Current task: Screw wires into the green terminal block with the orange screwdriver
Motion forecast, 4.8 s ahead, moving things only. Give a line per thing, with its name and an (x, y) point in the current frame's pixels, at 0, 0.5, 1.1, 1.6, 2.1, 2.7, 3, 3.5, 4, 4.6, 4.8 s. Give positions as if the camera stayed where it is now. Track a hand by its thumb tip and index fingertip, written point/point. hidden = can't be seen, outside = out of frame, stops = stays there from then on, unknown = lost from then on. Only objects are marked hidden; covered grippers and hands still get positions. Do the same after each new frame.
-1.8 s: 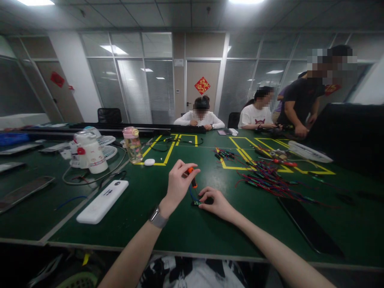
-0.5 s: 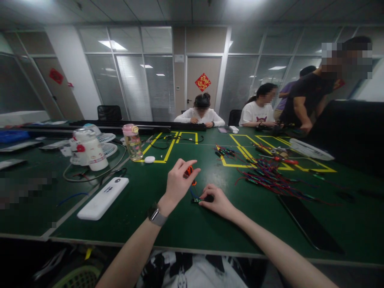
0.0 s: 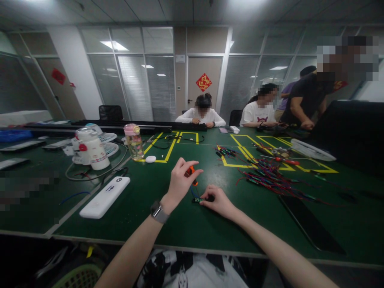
orange and black screwdriver: (194, 180) (198, 180) (196, 176) (198, 178) (202, 181) (199, 178) (200, 180) (200, 180) (202, 181) (199, 182) (198, 180)
left hand: (200, 169)/(199, 162) (202, 172)/(203, 163) (199, 168)/(198, 156) (202, 172)/(203, 160) (204, 175)/(210, 165) (201, 172)/(204, 160) (202, 172)/(205, 161) (203, 174)/(207, 161) (204, 175)/(211, 163) (205, 172)/(206, 165) (200, 168)/(205, 162)

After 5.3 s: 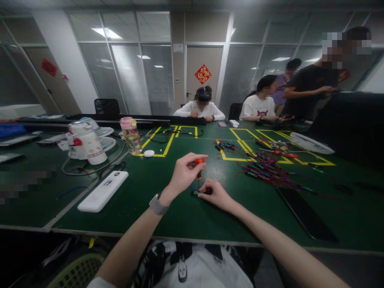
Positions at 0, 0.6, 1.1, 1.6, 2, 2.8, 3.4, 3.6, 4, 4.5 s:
orange and black screwdriver: (199, 173) (199, 174) (198, 172) (203, 176) (198, 172) (190, 170) (191, 169) (194, 171) stops
left hand: (205, 164)/(208, 158) (203, 166)/(204, 153) (203, 165)/(205, 158) (207, 165)/(209, 161) (200, 161)/(207, 155) (191, 159)/(191, 152) (191, 158)/(190, 150) (196, 162)/(197, 153) stops

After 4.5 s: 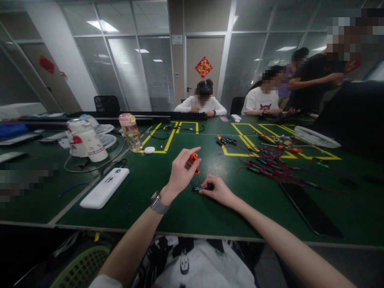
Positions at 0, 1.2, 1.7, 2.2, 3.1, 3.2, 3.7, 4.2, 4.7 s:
left hand: (199, 160)/(201, 149) (206, 161)/(208, 154) (209, 165)/(209, 158) (207, 163)/(210, 154) (206, 162)/(209, 155) (204, 160)/(208, 153) (203, 160)/(205, 152) (205, 162)/(206, 151) (204, 163)/(206, 149)

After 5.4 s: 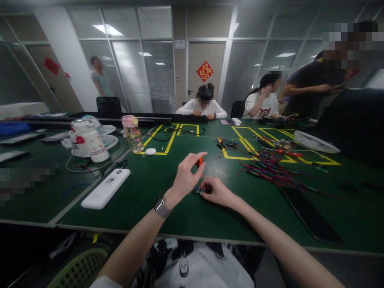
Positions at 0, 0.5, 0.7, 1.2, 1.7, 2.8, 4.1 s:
left hand: (203, 163)/(208, 153) (203, 165)/(208, 155) (202, 165)/(207, 154) (202, 167)/(208, 155) (204, 170)/(210, 154) (203, 165)/(208, 153) (201, 163)/(201, 150)

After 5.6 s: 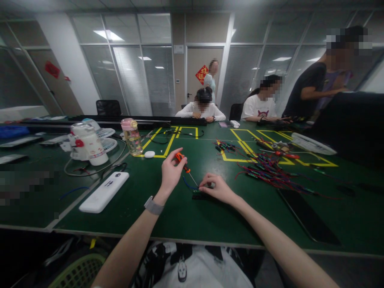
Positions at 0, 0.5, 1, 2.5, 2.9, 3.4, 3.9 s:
green terminal block with blue wire: (197, 191) (196, 192) (197, 191) (204, 166) (205, 154) (213, 149) (214, 148)
right hand: (199, 188)/(199, 189) (200, 192)/(198, 192) (201, 192)/(194, 190) (205, 168)/(205, 167) (206, 155)/(207, 154) (212, 150)/(214, 149) (213, 149)/(215, 148)

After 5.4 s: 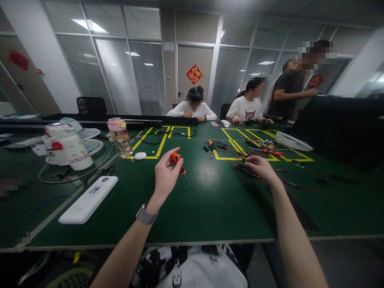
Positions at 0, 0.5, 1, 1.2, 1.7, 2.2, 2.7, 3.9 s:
orange and black screwdriver: (182, 170) (182, 169) (180, 166) (184, 169) (189, 172) (191, 172) (189, 169) (195, 172)
green terminal block with red wire: (244, 160) (251, 148) (189, 188) (189, 190) stops
left hand: (183, 159)/(179, 148) (182, 158)/(178, 147) (181, 158)/(175, 149) (186, 162)/(182, 152) (192, 165)/(188, 156) (198, 163)/(195, 160) (190, 156)/(194, 155) (199, 163)/(206, 158)
right hand: (244, 163)/(245, 162) (249, 151)/(250, 148) (190, 191)/(187, 188) (191, 194)/(188, 188) (192, 193)/(189, 191) (192, 194)/(190, 191) stops

